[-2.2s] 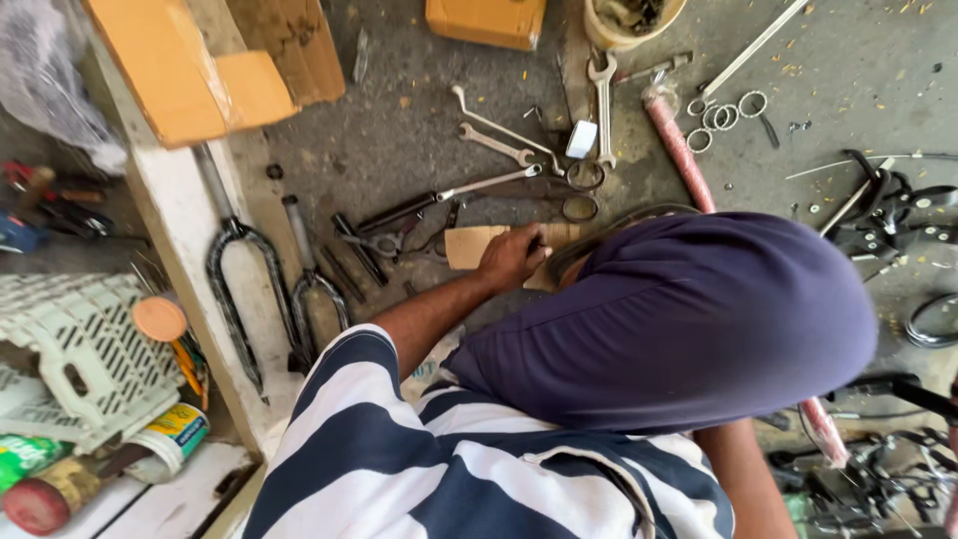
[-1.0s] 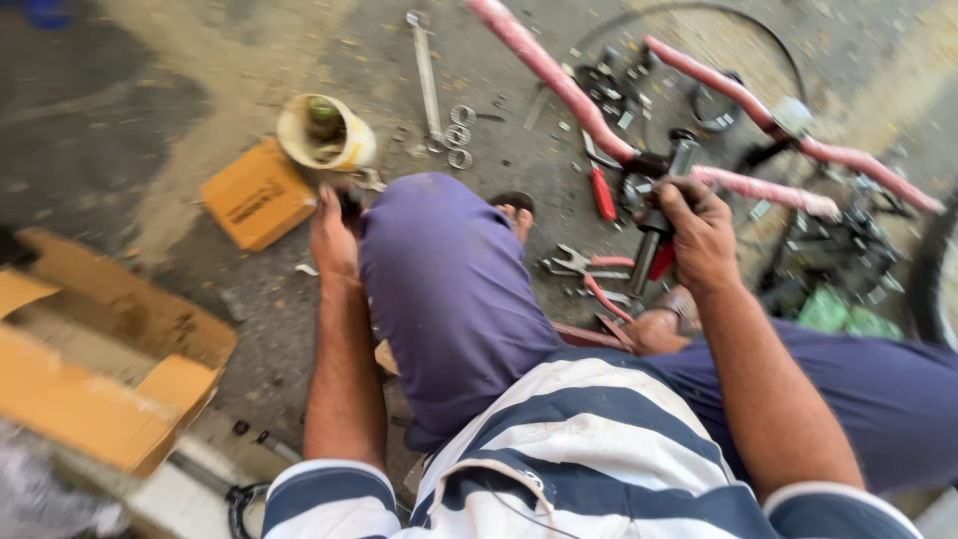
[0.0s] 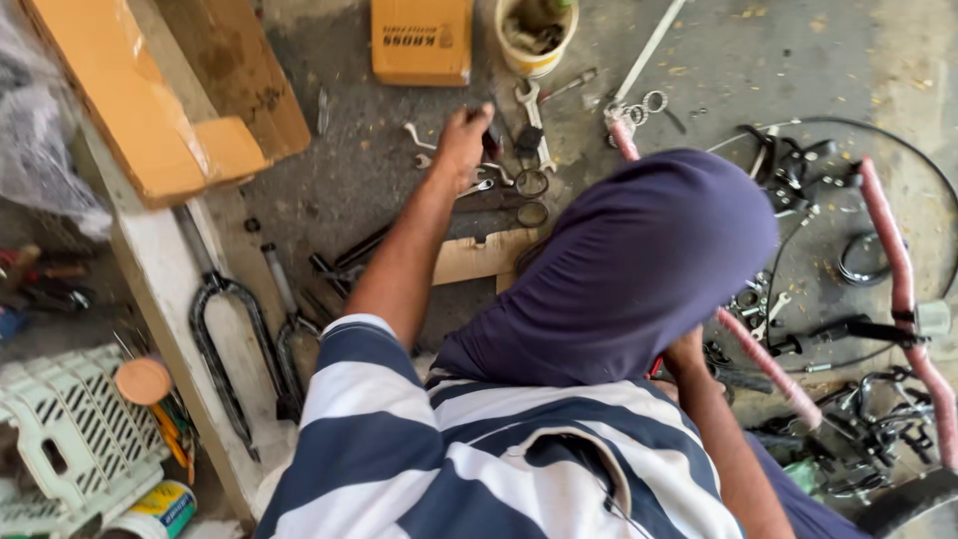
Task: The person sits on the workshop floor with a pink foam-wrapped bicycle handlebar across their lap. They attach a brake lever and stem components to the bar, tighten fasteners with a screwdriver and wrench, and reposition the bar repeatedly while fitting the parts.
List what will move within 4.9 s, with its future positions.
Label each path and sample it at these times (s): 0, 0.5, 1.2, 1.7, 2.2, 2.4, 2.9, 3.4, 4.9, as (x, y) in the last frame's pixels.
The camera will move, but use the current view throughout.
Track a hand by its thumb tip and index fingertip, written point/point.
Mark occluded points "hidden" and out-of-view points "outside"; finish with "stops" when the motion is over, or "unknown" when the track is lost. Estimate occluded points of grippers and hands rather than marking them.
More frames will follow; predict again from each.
pink foam-wrapped handlebar with black stem: (729, 322) (724, 366) (785, 347) stops
white reflector with black back: (485, 123) (580, 135) (828, 167) (868, 324) (876, 313) (915, 314) (922, 314) (920, 308) (907, 318)
black reflector clamp bracket: (528, 139) (526, 133) (846, 146) (856, 325) (924, 294) (933, 295) outside (951, 307) (938, 336)
red-handled screwdriver: hidden hidden hidden (837, 396) (827, 389) (827, 387) (883, 397) hidden (817, 370)
left hand: (496, 89)/(497, 103) (544, 145)/(520, 116) (783, 188)/(783, 155) (882, 295)/(863, 295) (872, 274)/(896, 258) (875, 272)/(897, 251) (915, 283)/(867, 274) (920, 294)/(852, 279) (887, 320)/(895, 303)
right hand: (641, 302)/(646, 282) (662, 316)/(666, 308) (798, 335)/(892, 305) (878, 346)/(887, 326) (907, 338)/(916, 323) (898, 339)/(917, 320) (892, 331)/(913, 336) (886, 321)/(941, 322) (877, 328)/(902, 307)

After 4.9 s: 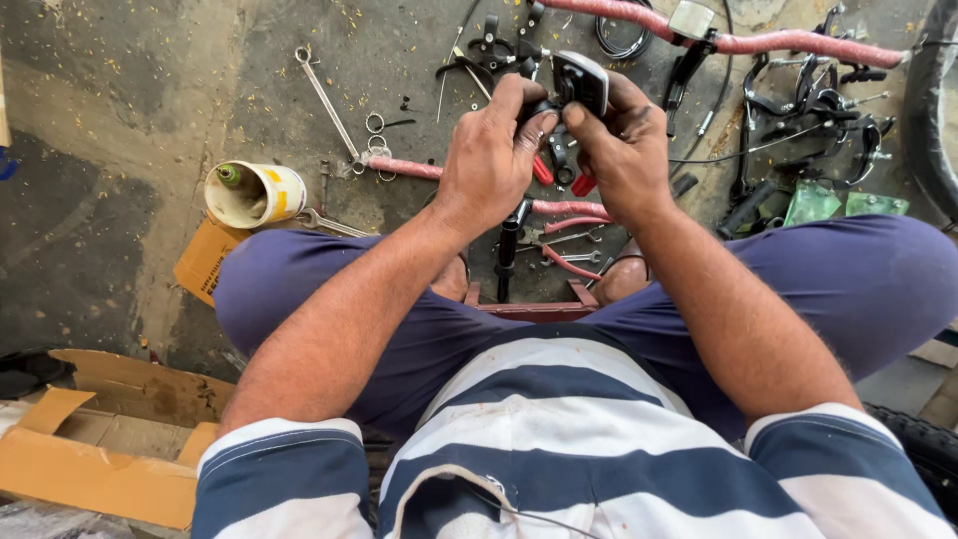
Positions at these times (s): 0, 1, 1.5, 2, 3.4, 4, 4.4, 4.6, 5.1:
white reflector with black back: (581, 82) (584, 95) (588, 99) (584, 114) (589, 127) (578, 141) (577, 148) (573, 144) (566, 139)
black reflector clamp bracket: (536, 111) (539, 117) (555, 119) (549, 139) (553, 146) (530, 138) (547, 146) stops
red-handled screwdriver: (587, 178) (599, 177) (603, 178) (604, 180) (607, 185) (611, 201) (619, 203) (619, 208) (607, 212)
left hand: (548, 114)/(539, 98) (554, 118)/(544, 103) (574, 133)/(563, 102) (571, 149)/(566, 123) (571, 159)/(562, 130) (549, 155)/(550, 147) (541, 146)/(550, 150) (541, 141)/(548, 144) (550, 154)/(549, 138)
right hand: (568, 115)/(573, 79) (613, 105)/(586, 57) (624, 95)/(576, 69) (601, 122)/(577, 85) (610, 128)/(577, 94) (597, 120)/(559, 128) (600, 109)/(584, 154) (591, 119)/(563, 144) (584, 126)/(555, 120)

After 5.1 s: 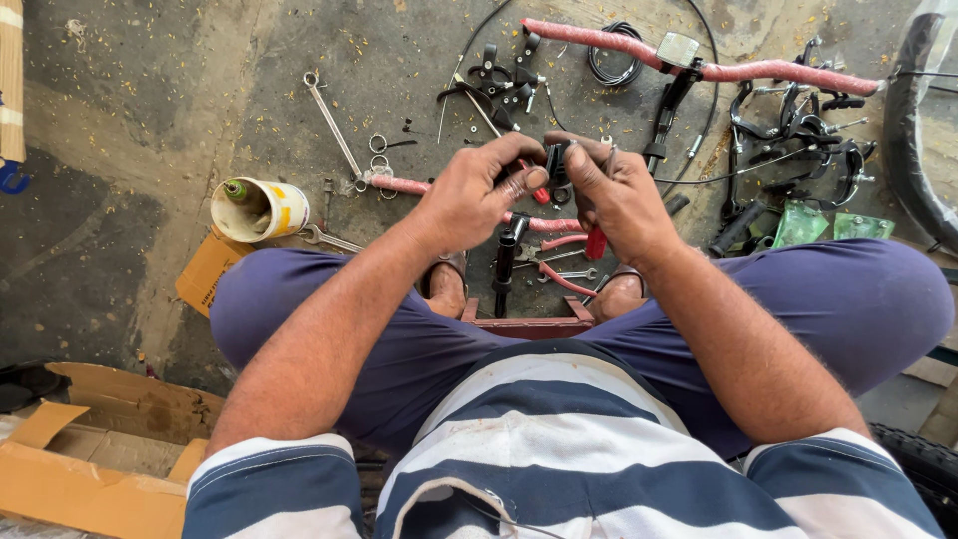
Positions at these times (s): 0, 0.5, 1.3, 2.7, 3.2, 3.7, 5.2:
white reflector with black back: (557, 163) (563, 152) (581, 134) (548, 121) (547, 126) (538, 148) (526, 151)
black reflector clamp bracket: (536, 166) (543, 169) (556, 174) (524, 160) (525, 167) (529, 191) (534, 189)
red-handled screwdriver: (597, 232) (590, 226) (633, 176) (612, 166) (600, 157) hidden (573, 226)
left hand: (541, 177)/(541, 161) (551, 182)/(549, 152) (573, 185)/(544, 93) (536, 161)/(537, 81) (534, 168)/(534, 85) (531, 167)/(542, 130) (523, 159)/(533, 131)
right hand: (573, 151)/(547, 145) (576, 146)/(553, 126) (588, 149)/(583, 123) (561, 151)/(553, 124) (555, 150)/(553, 133) (556, 166)/(550, 140) (526, 205)/(538, 164)

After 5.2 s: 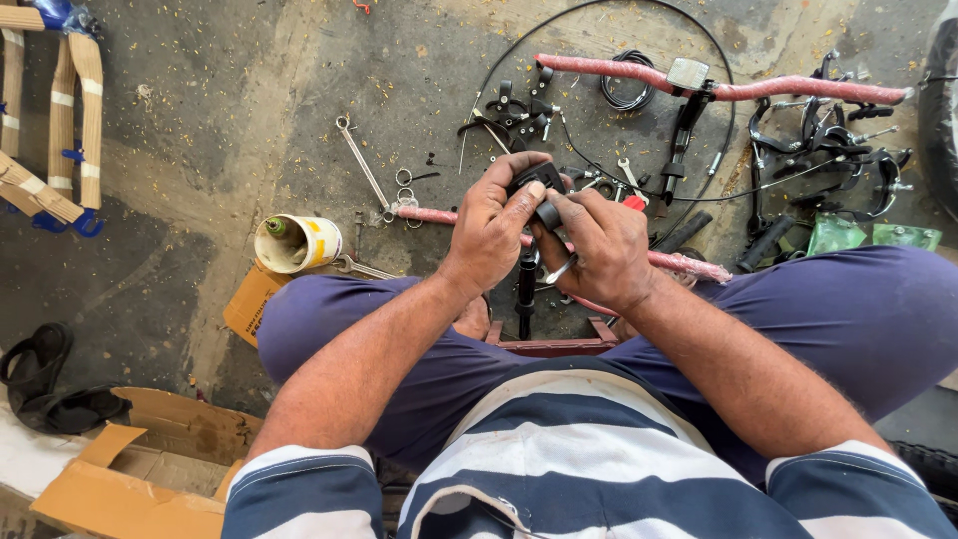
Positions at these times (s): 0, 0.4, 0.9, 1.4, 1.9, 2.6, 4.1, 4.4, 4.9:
pink foam-wrapped handlebar with black stem: (530, 243) (530, 243) (530, 243) (530, 243) (530, 243) (530, 243) (548, 247) (546, 246) (538, 212)
white reflector with black back: (539, 178) (532, 170) (546, 185) (559, 195) (565, 198) (568, 186) (708, 176) (705, 176) (835, 153)
black reflector clamp bracket: (548, 214) (532, 209) (551, 227) (559, 242) (552, 232) (565, 213) (678, 175) (673, 178) (788, 156)
red-handled screwdriver: (587, 247) (585, 227) (606, 206) (624, 201) (598, 239) (604, 231) (771, 174) (762, 190) (906, 185)
left hand: (537, 186)/(546, 159) (528, 181)/(544, 150) (548, 203)/(556, 172) (558, 213)/(565, 180) (551, 197)/(567, 169) (553, 190)/(566, 151) (620, 254)/(607, 225) (615, 250)/(621, 240) (615, 160)/(604, 158)
right hand: (541, 229)/(550, 190) (564, 219)/(562, 188) (569, 199)/(570, 171) (571, 207)/(577, 195) (566, 241)/(564, 150) (568, 226)/(571, 161) (676, 203)/(705, 149) (678, 201)/(706, 154) (776, 178)/(847, 133)

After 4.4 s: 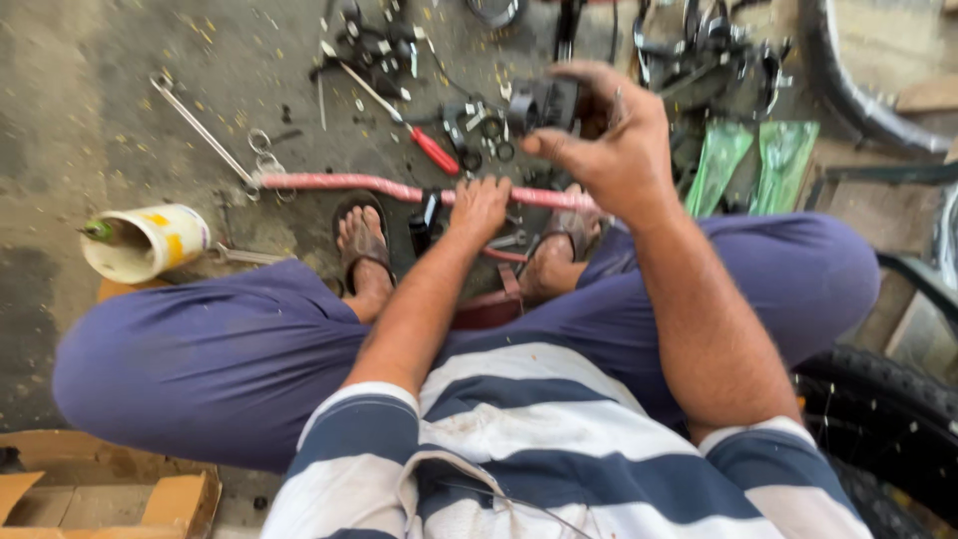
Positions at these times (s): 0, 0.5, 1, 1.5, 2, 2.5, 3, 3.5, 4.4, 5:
pink foam-wrapped handlebar with black stem: (431, 198) (381, 169) (415, 188) (405, 185) (414, 189) (415, 192) (420, 198) (428, 193) (429, 194) (418, 174)
white reflector with black back: (557, 105) (669, 66) (475, 207) (445, 197) (440, 206) (435, 199) (430, 189) (443, 184) (442, 167) (430, 142)
black reflector clamp bracket: (522, 111) (621, 76) (459, 224) (422, 209) (423, 214) (421, 214) (421, 219) (426, 213) (435, 196) (431, 172)
red-handled screwdriver: (617, 114) (744, 99) hidden hidden hidden hidden hidden hidden hidden (535, 191)
left hand: (507, 189)/(511, 177) (460, 96)/(449, 94) (337, 131)/(349, 122) (407, 210)/(386, 205) (417, 227)/(417, 212) (419, 230)/(413, 208) (401, 214)/(391, 208) (428, 231)/(406, 189) (450, 210)/(419, 176) (439, 184)/(414, 166)
right hand: (532, 139)/(554, 76) (612, 106)/(680, 39) (463, 240)/(478, 189) (442, 229)/(432, 174) (435, 238)/(426, 179) (442, 237)/(416, 175) (434, 226)/(423, 165) (447, 217)/(436, 157) (447, 204)/(420, 136) (517, 164)/(511, 143)

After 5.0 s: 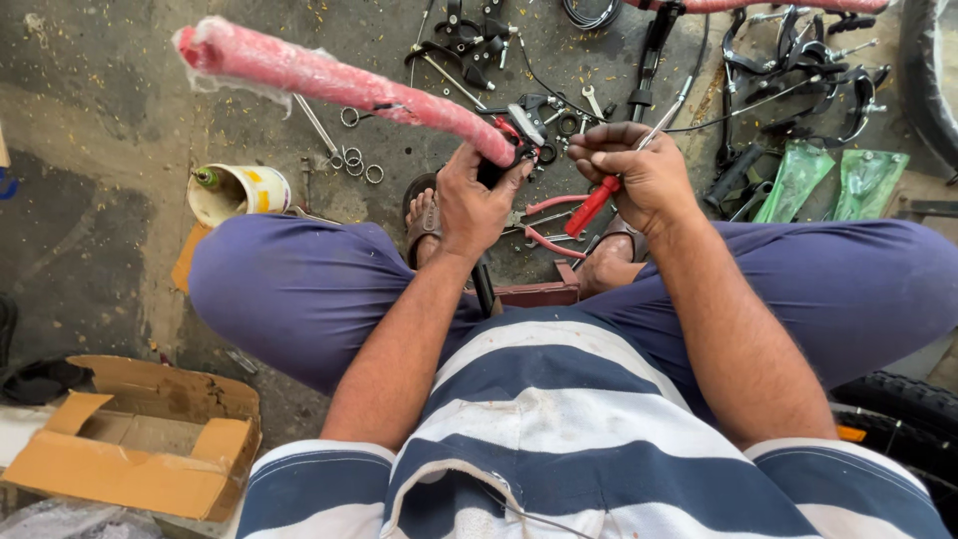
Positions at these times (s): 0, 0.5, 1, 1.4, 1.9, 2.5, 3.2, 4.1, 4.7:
pink foam-wrapped handlebar with black stem: (504, 156) (511, 159) (511, 160) (516, 165) (520, 167) (517, 156) (519, 158) (520, 163) (513, 161)
white reflector with black back: (525, 124) (535, 130) (534, 130) (540, 134) (542, 134) (539, 125) (541, 128) stops
red-handled screwdriver: (611, 186) (595, 202) (595, 187) (598, 181) (587, 195) (611, 226) (593, 214) (597, 237) (588, 233)
left hand: (527, 165)/(507, 145) (533, 171)/(518, 147) (536, 171)/(517, 146) (539, 176)/(523, 147) (544, 176)/(526, 150) (546, 160)/(524, 139) (543, 164)/(527, 144) (539, 169)/(526, 145) (533, 168)/(520, 158)
right hand: (598, 157)/(594, 138) (570, 163)/(563, 157) (545, 181)/(548, 168) (545, 175)/(559, 166) (547, 170)/(566, 163) (612, 231)/(610, 194) (605, 243)/(599, 211) (600, 250)/(603, 227) (592, 247)/(598, 226)

